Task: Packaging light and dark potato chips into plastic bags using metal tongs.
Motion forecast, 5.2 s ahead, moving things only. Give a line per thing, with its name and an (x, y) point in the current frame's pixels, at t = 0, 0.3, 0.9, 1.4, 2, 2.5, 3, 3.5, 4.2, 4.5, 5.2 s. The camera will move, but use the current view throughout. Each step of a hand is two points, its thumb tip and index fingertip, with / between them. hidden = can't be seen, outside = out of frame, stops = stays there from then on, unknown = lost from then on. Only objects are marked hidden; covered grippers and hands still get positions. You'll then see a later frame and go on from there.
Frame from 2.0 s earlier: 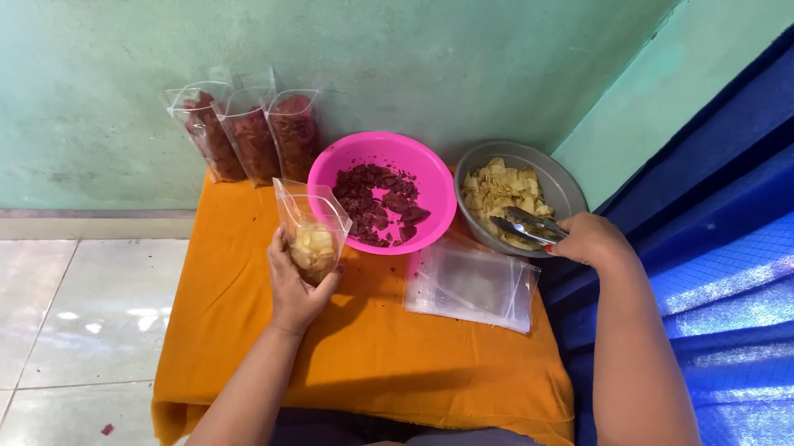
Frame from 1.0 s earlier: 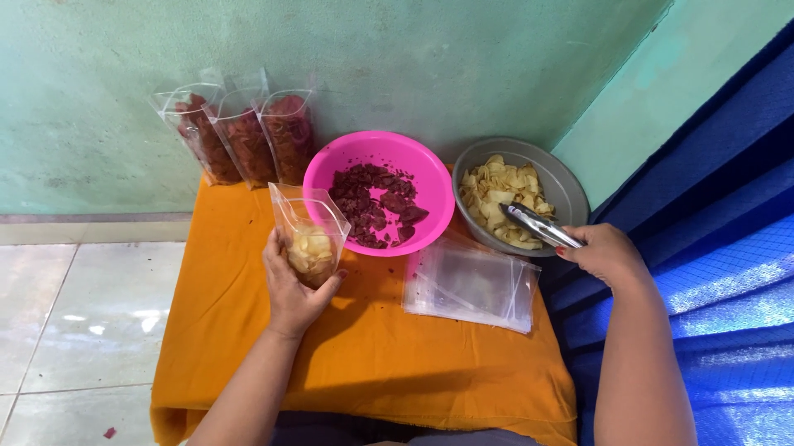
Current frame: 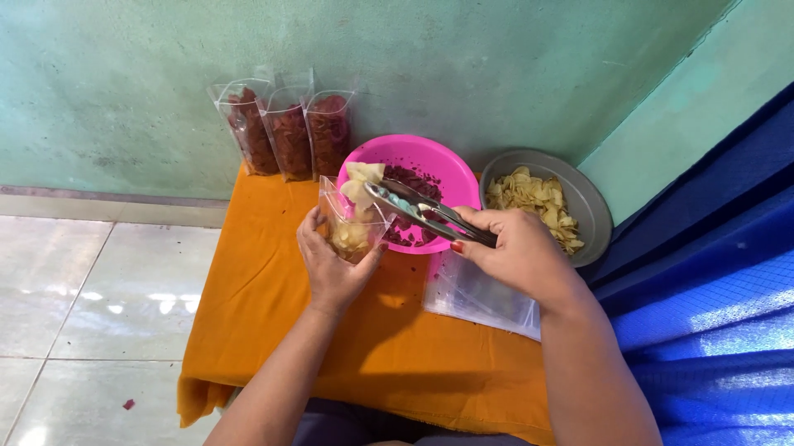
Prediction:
clear plastic bag of light chips: (351, 227) (348, 229) (328, 231) (342, 249) (320, 241) (332, 243) stops
metal tongs: (428, 213) (418, 220) (484, 259) (491, 284) (479, 291) (564, 243) (544, 235) (543, 241) (557, 230) (554, 240) (566, 220)
left hand: (385, 245)/(316, 207) (384, 248)/(311, 208) (361, 263)/(301, 235) (349, 297)/(337, 270) (343, 285)/(329, 252) (347, 284)/(336, 253) (350, 286)/(335, 263) (350, 286)/(335, 264) (352, 288)/(337, 264) (351, 288)/(336, 265) (348, 284)/(333, 247)
right hand: (457, 250)/(451, 216) (454, 257)/(446, 219) (501, 303)/(510, 264) (496, 311)/(513, 283) (493, 317)/(506, 290) (574, 275)/(581, 267) (562, 259)/(572, 238) (565, 264)/(569, 243) (577, 252)/(585, 232) (584, 261)/(584, 238) (583, 248)/(584, 226)

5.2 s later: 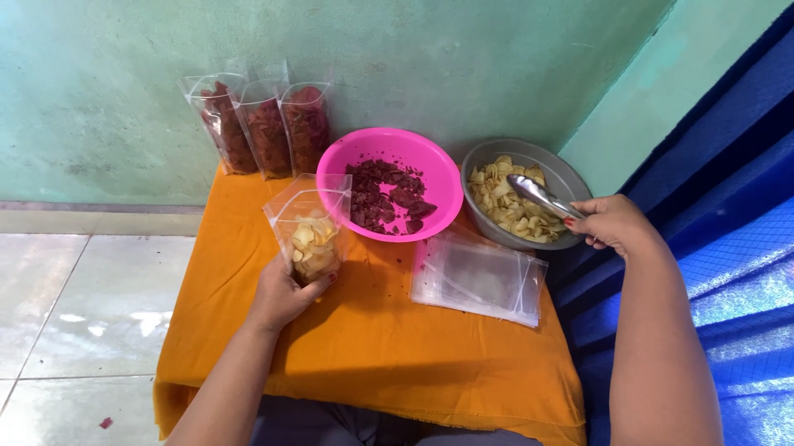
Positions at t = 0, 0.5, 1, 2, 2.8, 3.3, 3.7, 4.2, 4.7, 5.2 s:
clear plastic bag of light chips: (311, 233) (315, 233) (315, 234) (313, 231) (313, 234) (325, 240) (330, 247) (321, 247) (310, 231) (299, 232)
metal tongs: (548, 201) (444, 154) (377, 188) (524, 210) (549, 202) (508, 188) (429, 202) (366, 210) (433, 246) (432, 275)
pinch of light potato chips: hidden (370, 135) (314, 184) hidden hidden hidden hidden hidden hidden hidden
pinch of light potato chips: hidden hidden hidden hidden (512, 183) (434, 168) (355, 224) hidden hidden hidden
left hand: (330, 274)/(314, 237) (334, 278)/(314, 248) (335, 277)/(314, 248) (335, 274)/(310, 252) (332, 277)/(309, 253) (328, 275)/(319, 251) (330, 275)/(324, 245) (334, 281)/(321, 254) (327, 274)/(301, 214) (316, 249)/(307, 234)
right hand: (567, 227)/(567, 207) (473, 197)/(474, 158) (427, 218)/(403, 185) (544, 233)/(552, 210) (571, 233)/(575, 211) (534, 221)/(527, 184) (484, 210)/(450, 185) (417, 213)/(392, 192) (451, 285)/(460, 244) (442, 298)/(458, 272)

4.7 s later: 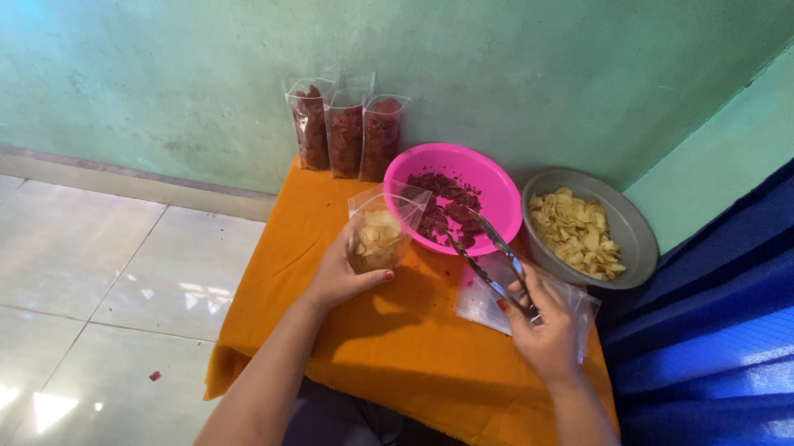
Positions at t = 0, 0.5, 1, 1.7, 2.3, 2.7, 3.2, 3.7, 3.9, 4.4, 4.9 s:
clear plastic bag of light chips: (380, 230) (366, 230) (379, 237) (378, 231) (384, 234) (389, 249) (398, 249) (401, 247) (396, 241) (379, 224) (375, 221)
metal tongs: (494, 263) (485, 291) (482, 289) (487, 290) (497, 289) (479, 239) (439, 234) (442, 233) (475, 214) (604, 233) (573, 243)
left hand: (390, 273)/(372, 214) (379, 248)/(373, 233) (375, 249)/(375, 236) (382, 251)/(377, 235) (398, 267)/(389, 239) (400, 273)/(392, 236) (402, 279)/(396, 240) (402, 279)/(396, 245) (400, 272)/(390, 242) (393, 259)/(381, 237) (390, 258)/(379, 244)
right hand: (506, 303)/(521, 265) (491, 316)/(512, 293) (489, 315)/(509, 291) (488, 316)/(511, 289) (504, 316)/(517, 293) (549, 268)/(518, 231) (482, 219)/(481, 232) (474, 224)/(480, 234) (536, 221)/(525, 222) (626, 265)/(632, 235) (587, 266)/(598, 247)

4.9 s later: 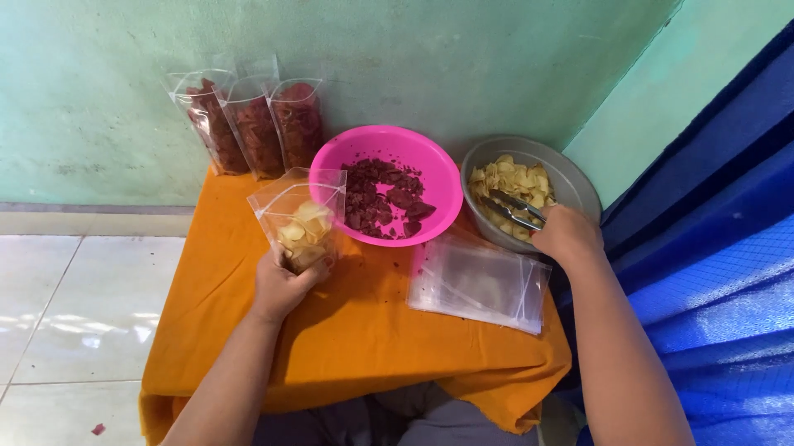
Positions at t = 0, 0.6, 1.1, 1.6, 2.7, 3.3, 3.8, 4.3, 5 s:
clear plastic bag of light chips: (303, 224) (311, 229) (312, 233) (312, 243) (315, 227) (309, 226) (312, 227) (312, 229) (289, 221)
metal tongs: (516, 212) (535, 190) (400, 190) (333, 211) (542, 202) (530, 210) (555, 197) (435, 176) (443, 200)
pinch of light potato chips: hidden (482, 157) (313, 185) hidden hidden hidden hidden hidden hidden
left hand: (326, 262)/(311, 248) (332, 265)/(314, 245) (330, 264)/(313, 237) (330, 273)/(318, 242) (333, 263)/(316, 234) (329, 268)/(313, 247) (334, 267)/(313, 239) (335, 268)/(316, 238) (319, 257)/(295, 232)
right hand: (532, 234)/(542, 211) (563, 220)/(561, 193) (469, 204)/(435, 172) (398, 190)/(368, 197) (575, 230)/(571, 213) (562, 229)/(557, 229) (578, 225)/(574, 206) (479, 210)/(458, 169) (477, 243)/(471, 190)

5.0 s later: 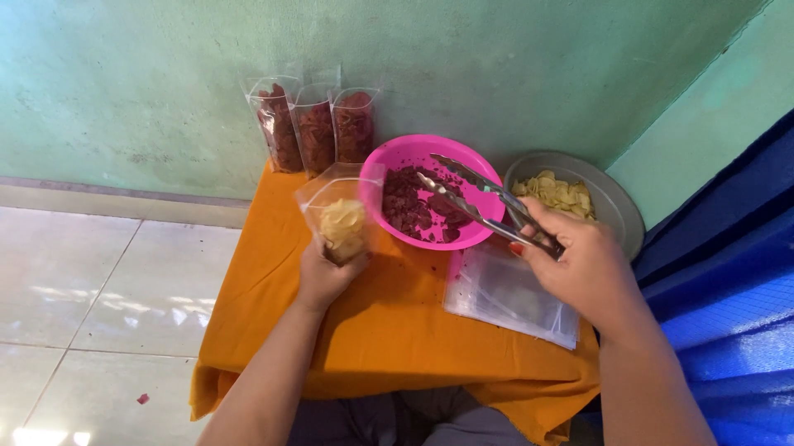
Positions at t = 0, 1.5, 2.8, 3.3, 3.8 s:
metal tongs: (494, 207) (487, 284) (550, 216) (576, 221) (570, 240)
right hand: (525, 251)/(522, 200) (490, 312)/(512, 280) (564, 237)/(574, 242) (588, 247)/(595, 237) (590, 265)/(598, 242)

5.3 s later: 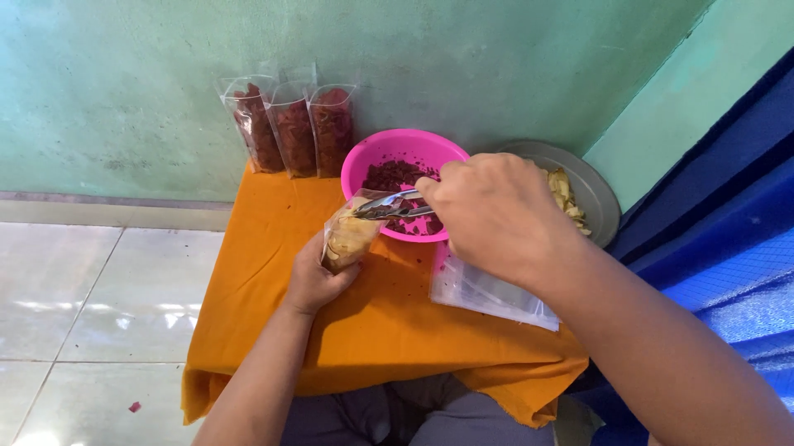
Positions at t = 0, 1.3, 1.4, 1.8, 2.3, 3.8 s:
clear plastic bag of light chips: (351, 232) (361, 236) (363, 239) (368, 239) (361, 231) (366, 245)
metal tongs: (396, 206) (429, 204) (427, 207) (411, 217) (407, 211) (427, 218)
right hand: (461, 195)/(446, 199) (504, 201)/(468, 183) (501, 196)/(465, 196) (468, 199)/(451, 201) (468, 203)/(449, 204) (508, 217)/(462, 199)

